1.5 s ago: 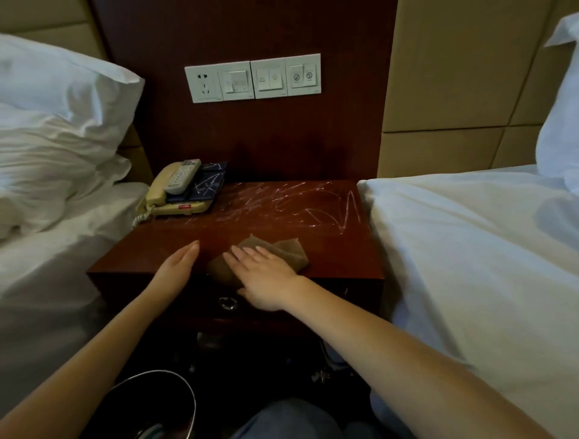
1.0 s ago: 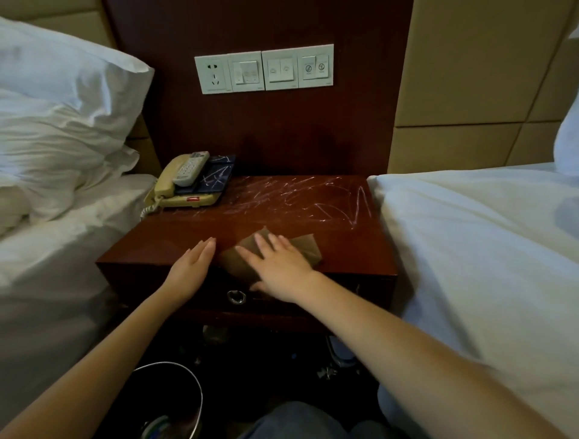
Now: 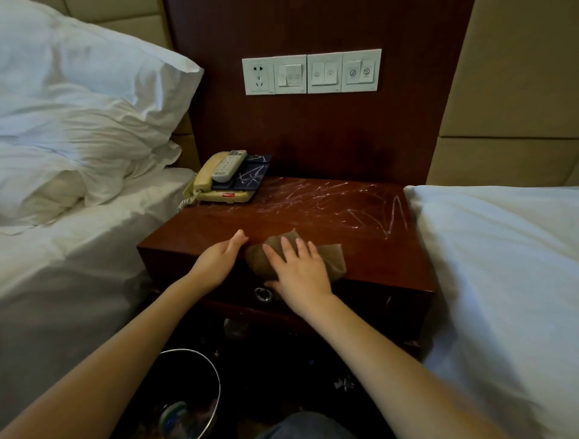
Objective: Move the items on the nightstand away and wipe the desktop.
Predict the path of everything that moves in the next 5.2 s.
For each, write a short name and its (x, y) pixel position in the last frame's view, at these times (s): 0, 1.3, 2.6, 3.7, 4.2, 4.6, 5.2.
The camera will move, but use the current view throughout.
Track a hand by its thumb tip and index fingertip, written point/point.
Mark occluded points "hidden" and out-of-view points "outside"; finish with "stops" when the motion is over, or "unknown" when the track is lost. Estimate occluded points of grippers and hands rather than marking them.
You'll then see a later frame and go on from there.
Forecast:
brown cleaning rag: (294, 257) (390, 285) (382, 314) (368, 311) (284, 299) (294, 301) (358, 329)
left hand: (243, 231)/(250, 239) (415, 303)/(418, 257) (368, 326)/(412, 312) (355, 323)/(399, 320) (262, 302)/(307, 299) (283, 310)/(319, 303) (350, 345)/(387, 342)
right hand: (264, 278)/(263, 239) (397, 227)/(395, 207) (384, 238)/(373, 232) (400, 223)/(387, 223) (401, 221)/(388, 222) (368, 238)/(357, 242) (366, 244)/(357, 248)

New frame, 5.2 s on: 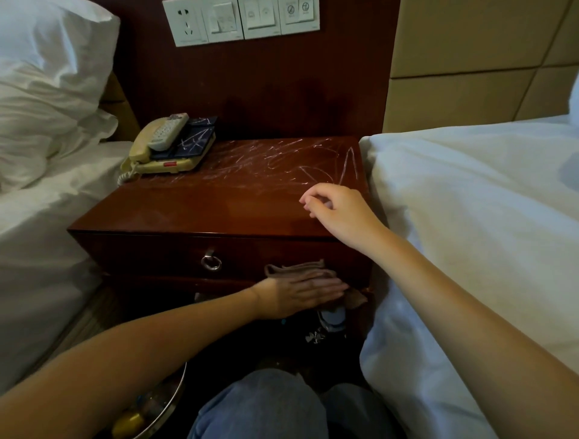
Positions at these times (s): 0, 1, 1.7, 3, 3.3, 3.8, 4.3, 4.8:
brown cleaning rag: (313, 283) (337, 285) (234, 287) (180, 282) (165, 273) (186, 258) (212, 279) (206, 276)
left hand: (306, 300)/(340, 292) (336, 304)/(369, 305) (253, 315)/(264, 282) (188, 292)/(191, 264) (172, 278)/(160, 250) (197, 248)/(169, 258) (200, 249)/(220, 268) (221, 236)/(221, 247)
right hand: (307, 196)/(298, 201) (309, 217)/(306, 214) (302, 217)/(301, 214) (215, 226)/(222, 209) (214, 234)/(222, 210) (212, 219)/(221, 211) (209, 222)/(223, 210) (212, 217)/(226, 215)

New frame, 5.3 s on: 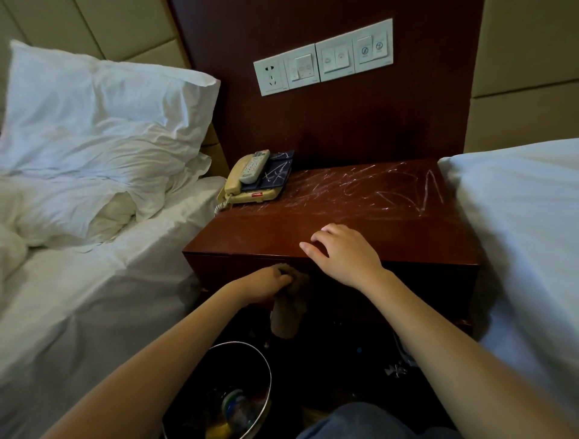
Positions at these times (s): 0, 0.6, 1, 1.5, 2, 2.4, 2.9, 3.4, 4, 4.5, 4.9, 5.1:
brown cleaning rag: (289, 300) (282, 295) (294, 264) (283, 323) (305, 313) (318, 312) (225, 301) (267, 265) (323, 248) (398, 234) (418, 219) (418, 215)
left hand: (288, 278)/(293, 281) (278, 276)/(278, 280) (302, 280)/(303, 267) (267, 304)/(266, 310) (297, 301)/(307, 299) (302, 300)/(311, 299) (219, 288)/(227, 289) (262, 261)/(271, 249) (367, 268)/(375, 252) (414, 230)/(391, 209) (455, 218)/(438, 198) (442, 202)/(430, 177)
right hand: (302, 243)/(310, 239) (302, 244)/(312, 240) (301, 242)/(311, 239) (302, 244)/(312, 239) (301, 244)/(312, 239) (300, 245)/(310, 236) (303, 241)/(312, 237) (312, 226)/(319, 249) (333, 212)/(330, 215) (377, 183)/(371, 186) (398, 170)/(390, 174) (419, 154)/(410, 158)

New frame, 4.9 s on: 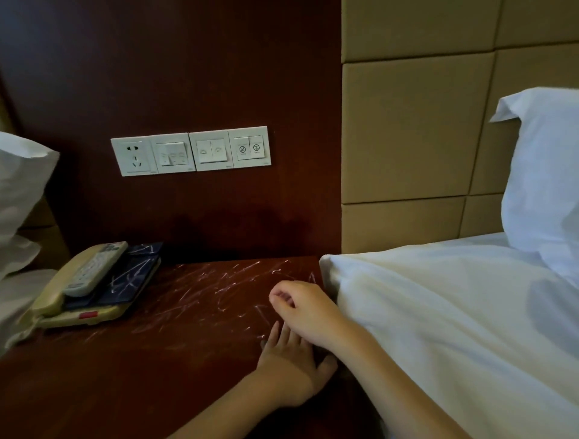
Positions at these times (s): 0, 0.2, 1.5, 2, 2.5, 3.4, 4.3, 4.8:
brown cleaning rag: (299, 348) (298, 342) (292, 305) (272, 300) (253, 295) (265, 299) (281, 314) (139, 366)
left hand: (335, 351)/(319, 316) (324, 316)/(312, 283) (333, 327)/(331, 298) unknown
right hand: (270, 294)/(264, 295) (294, 270)/(286, 272) (297, 272)/(294, 278) (298, 252)/(294, 257) (271, 282)/(268, 284) (250, 308)/(255, 286) (275, 317)/(278, 297) (137, 366)/(130, 346)

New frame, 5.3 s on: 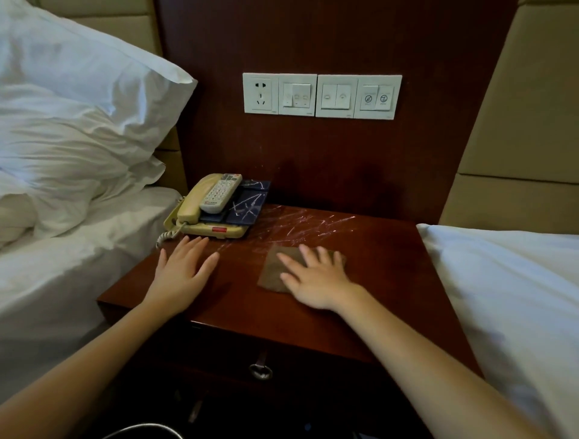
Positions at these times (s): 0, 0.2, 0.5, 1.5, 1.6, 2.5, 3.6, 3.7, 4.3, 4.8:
brown cleaning rag: (291, 269) (255, 274) (351, 225) (286, 227) (261, 248) (271, 218) (322, 257) (288, 256) (189, 255) (188, 265)
left hand: (217, 252)/(209, 235) (214, 254)/(207, 237) (220, 254)/(209, 237) (221, 256)/(212, 237) (220, 254)/(212, 236) (207, 248)/(210, 231) (142, 232)/(153, 222) (128, 231)/(140, 222) (128, 241)/(141, 234) (165, 254)/(172, 249)
right hand: (281, 272)/(278, 252) (253, 276)/(246, 258) (349, 226)/(352, 215) (281, 230)/(279, 218) (259, 250)/(251, 237) (270, 222)/(270, 212) (317, 259)/(317, 244) (278, 260)/(283, 243) (169, 261)/(192, 241) (150, 304)/(156, 260)

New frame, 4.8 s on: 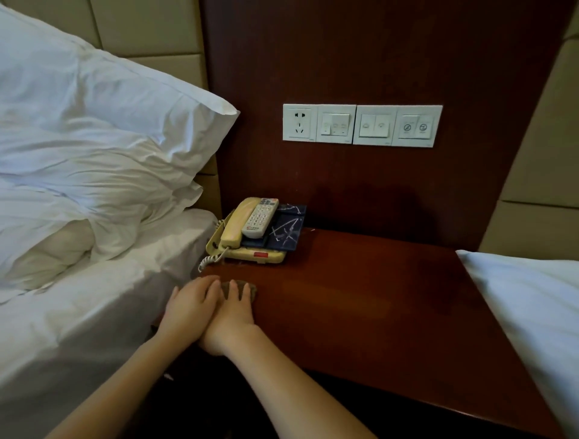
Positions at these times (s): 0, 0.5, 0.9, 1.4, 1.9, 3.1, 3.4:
brown cleaning rag: (237, 291) (391, 326) (319, 310) (271, 297) stops
white remote control: (260, 217) (260, 217) (260, 217) (260, 217) (266, 210) (415, 262) (414, 261)
dark blue folder: (284, 227) (284, 227) (284, 227) (284, 227) (287, 226) (441, 271) (439, 273)
left hand: (214, 280)/(218, 274) (386, 320)/(367, 299) (241, 281)/(234, 269) (250, 220)/(238, 212) (276, 222)/(253, 208) (396, 242)/(379, 239) (362, 253)/(352, 253)
right hand: (199, 329)/(203, 284) (345, 350)/(340, 306) (304, 311)/(306, 287) (311, 236)/(314, 238) (294, 237)/(291, 237) (468, 284)/(468, 289) (467, 286)/(465, 290)

